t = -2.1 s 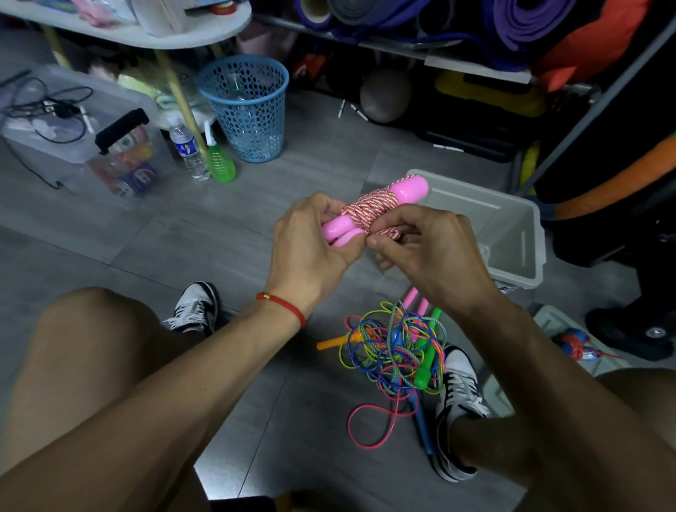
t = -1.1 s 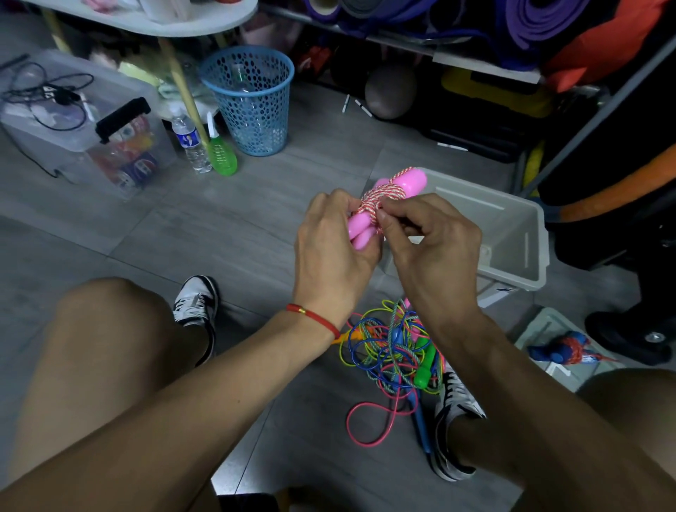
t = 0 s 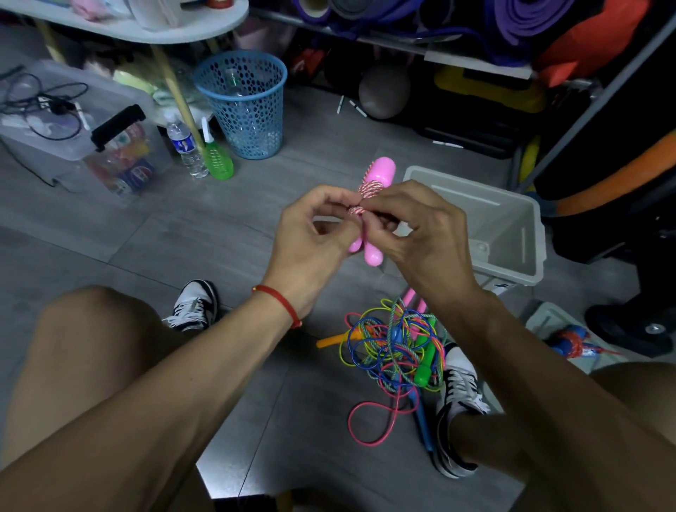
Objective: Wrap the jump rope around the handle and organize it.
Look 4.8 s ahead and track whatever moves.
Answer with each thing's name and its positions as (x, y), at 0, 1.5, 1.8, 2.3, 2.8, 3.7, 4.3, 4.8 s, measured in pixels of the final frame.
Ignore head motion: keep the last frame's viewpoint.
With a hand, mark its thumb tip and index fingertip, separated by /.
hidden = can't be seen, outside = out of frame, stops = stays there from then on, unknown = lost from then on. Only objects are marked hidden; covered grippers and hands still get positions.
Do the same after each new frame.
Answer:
pink-handled jump rope with red-white cord: (371, 201) (356, 220) (356, 223) (357, 224) (363, 232) (356, 214) (355, 202) (347, 198)
left hand: (354, 220)/(359, 203) (349, 234)/(349, 224) (349, 234)/(350, 228) (347, 232)/(341, 219) (352, 250)/(364, 248) (350, 233)/(344, 226) (353, 227)/(345, 217) (352, 228)/(336, 216)
right hand: (374, 210)/(367, 201) (367, 237)/(366, 215) (365, 240)/(364, 217) (363, 241)/(360, 208) (361, 246)/(361, 214) (365, 231)/(377, 212) (370, 226)/(371, 216) (361, 228)/(367, 213)

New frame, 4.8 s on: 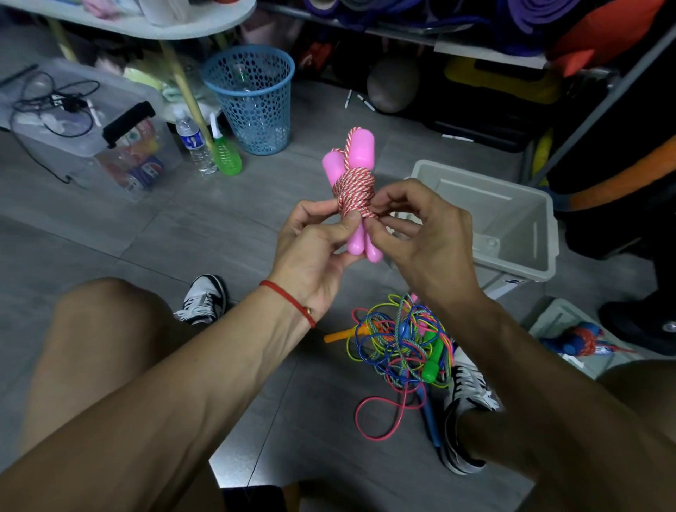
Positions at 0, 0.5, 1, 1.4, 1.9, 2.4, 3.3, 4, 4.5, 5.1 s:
pink-handled jump rope with red-white cord: (354, 191) (349, 199) (353, 202) (354, 209) (365, 215) (365, 191) (372, 213) (380, 206) (380, 209) (408, 213)
left hand: (359, 222)/(343, 209) (364, 216)/(342, 213) (361, 219)/(336, 212) (362, 223)/(347, 220) (372, 229)/(353, 224) (373, 218)/(344, 200) (370, 226)/(356, 212) (377, 221)/(369, 210) (377, 227)/(361, 211) (403, 237)/(388, 214)
right hand: (369, 221)/(374, 206) (376, 221)/(380, 214) (380, 230)/(388, 225) (378, 238)/(382, 234) (385, 244)/(395, 235) (383, 231)/(385, 251) (393, 255)/(417, 255) (388, 241)/(405, 252) (383, 267)/(401, 279) (381, 261)/(392, 275)

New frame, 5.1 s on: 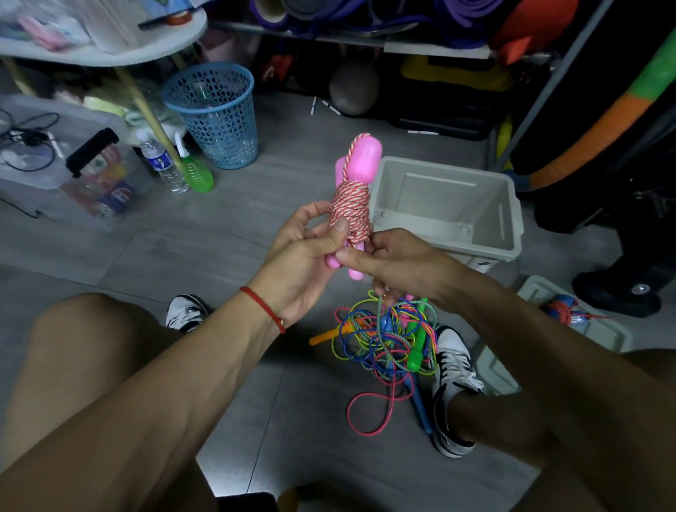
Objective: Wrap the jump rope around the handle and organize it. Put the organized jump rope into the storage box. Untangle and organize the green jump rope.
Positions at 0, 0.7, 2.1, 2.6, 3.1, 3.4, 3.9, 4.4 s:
pink-handled jump rope with red-white cord: (352, 206) (496, 193) (560, 331) stops
green jump rope: (416, 349) (416, 349) (416, 349) (416, 349) (417, 306) (420, 321) (341, 262) (287, 237)
left hand: (352, 229)/(338, 210) (470, 213)/(469, 191) (457, 282)/(461, 274) (320, 309)/(326, 302) (329, 306)/(336, 295) (407, 304)/(403, 296) (342, 279)/(346, 264) (237, 293)/(229, 279)
right hand: (334, 254)/(349, 267) (510, 175)/(510, 182) (552, 288)/(541, 285) (381, 320)/(381, 315) (396, 320)/(402, 320) (410, 249)/(414, 254) (357, 238)/(356, 243) (361, 207)/(374, 230)

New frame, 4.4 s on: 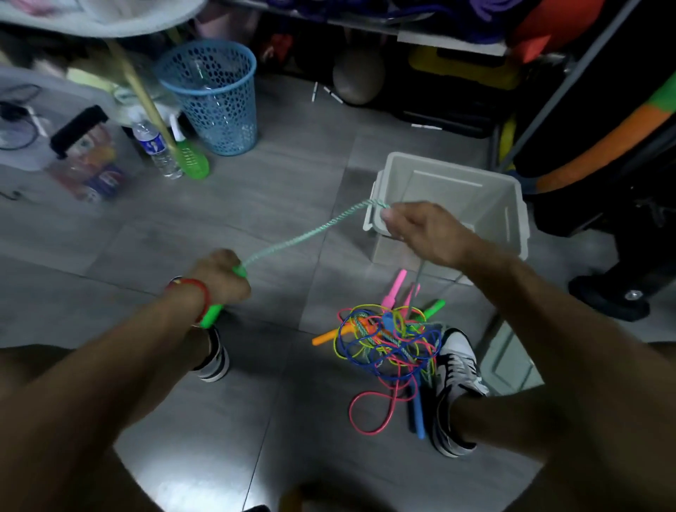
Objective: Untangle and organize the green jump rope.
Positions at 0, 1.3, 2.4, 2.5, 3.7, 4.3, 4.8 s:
green jump rope: (301, 238) (322, 249) (321, 194) (332, 208) (425, 261) (420, 221) (400, 222)
tangle of multicolored jump ropes: (384, 341) (384, 341) (398, 305) (413, 286) (403, 290) (411, 282) (442, 298)
left hand: (248, 295)/(238, 280) (314, 256)/(307, 279) (285, 180)/(295, 205) (272, 209)/(283, 222) (403, 263)/(387, 246) (408, 254)/(393, 246) (400, 194)/(347, 221)
right hand: (384, 211)/(397, 236) (366, 292)/(390, 298) (417, 257)/(419, 270) (427, 234)/(427, 244) (447, 234)/(443, 245) (468, 196)/(456, 210) (479, 231)/(486, 232)

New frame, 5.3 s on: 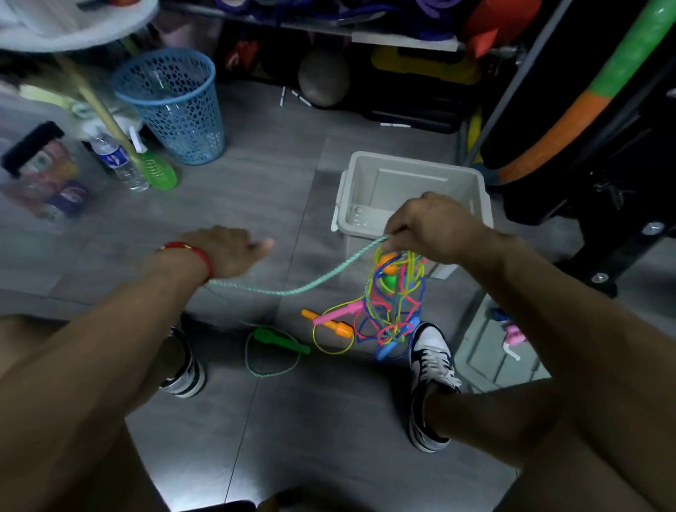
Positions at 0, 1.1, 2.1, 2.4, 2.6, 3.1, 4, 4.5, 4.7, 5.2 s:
green jump rope: (322, 278) (313, 227) (343, 259) (339, 251) (346, 228) (336, 219) (335, 225) (344, 225) (333, 225) (342, 227)
tangle of multicolored jump ropes: (391, 296) (377, 287) (369, 278) (363, 278) (355, 282) (346, 276) (360, 273) (350, 267) (338, 261) (340, 268)
left hand: (274, 237)/(249, 247) (259, 215)/(262, 222) (295, 275)/(313, 251) (352, 270)/(336, 262) (331, 220)/(328, 237) (319, 196)/(319, 213) (344, 235)/(324, 221) (326, 219)/(319, 222) (325, 219)/(318, 227) (331, 214)/(320, 224)
right hand: (380, 244)/(387, 236) (411, 237)/(399, 229) (397, 225)/(380, 217) (380, 223)/(365, 217) (378, 234)/(369, 226) (414, 234)/(399, 229) (351, 225)/(347, 220) (361, 217)/(366, 221) (341, 239)/(357, 235) (349, 242)/(359, 226)

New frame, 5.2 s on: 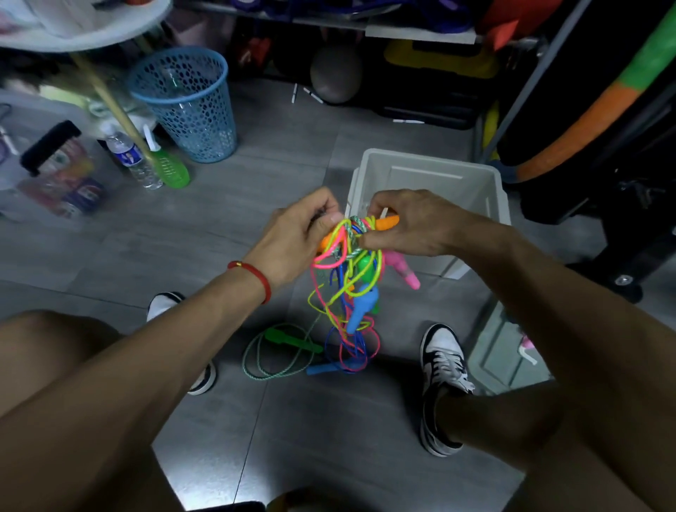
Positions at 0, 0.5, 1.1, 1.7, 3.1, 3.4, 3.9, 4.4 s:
green jump rope: (354, 227) (347, 236) (328, 242) (316, 216) (348, 195) (357, 186) (333, 206) (294, 203)
tangle of multicolored jump ropes: (352, 269) (349, 267) (346, 273) (325, 249) (344, 264) (370, 251) (370, 265) (348, 260)
left hand: (343, 214)/(331, 224) (333, 205)/(320, 213) (321, 204)/(310, 217) (293, 188)/(281, 197) (346, 167)/(332, 173) (330, 153)/(320, 170) (325, 153)/(323, 167) (262, 128)/(262, 148)
right hand: (361, 242)/(372, 226) (371, 228)/(372, 225) (356, 242)/(373, 228) (382, 230)/(376, 219) (352, 215)/(344, 200) (391, 216)/(405, 204) (407, 229)/(417, 221) (374, 243)/(362, 216)

